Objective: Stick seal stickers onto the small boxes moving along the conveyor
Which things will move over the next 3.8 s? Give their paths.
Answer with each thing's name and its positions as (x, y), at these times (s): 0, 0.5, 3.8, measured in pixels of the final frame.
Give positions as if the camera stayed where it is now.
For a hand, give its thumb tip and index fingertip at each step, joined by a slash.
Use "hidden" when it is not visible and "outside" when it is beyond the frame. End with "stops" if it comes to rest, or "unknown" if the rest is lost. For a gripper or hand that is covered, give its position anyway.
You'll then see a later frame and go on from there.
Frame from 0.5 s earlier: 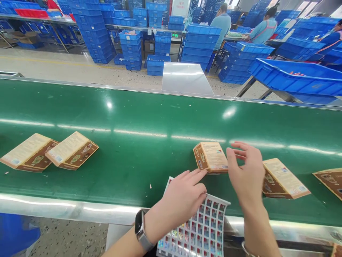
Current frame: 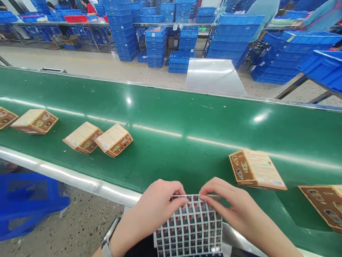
sheet of holographic seal stickers: (189, 227) (180, 217) hidden
small brown and cream box: (114, 140) (114, 140) (199, 184)
left hand: (186, 198)/(185, 207) (176, 191)/(176, 200) (200, 221)/(200, 222)
right hand: (202, 193)/(201, 200) (195, 191)/(183, 191) (219, 162)/(215, 157)

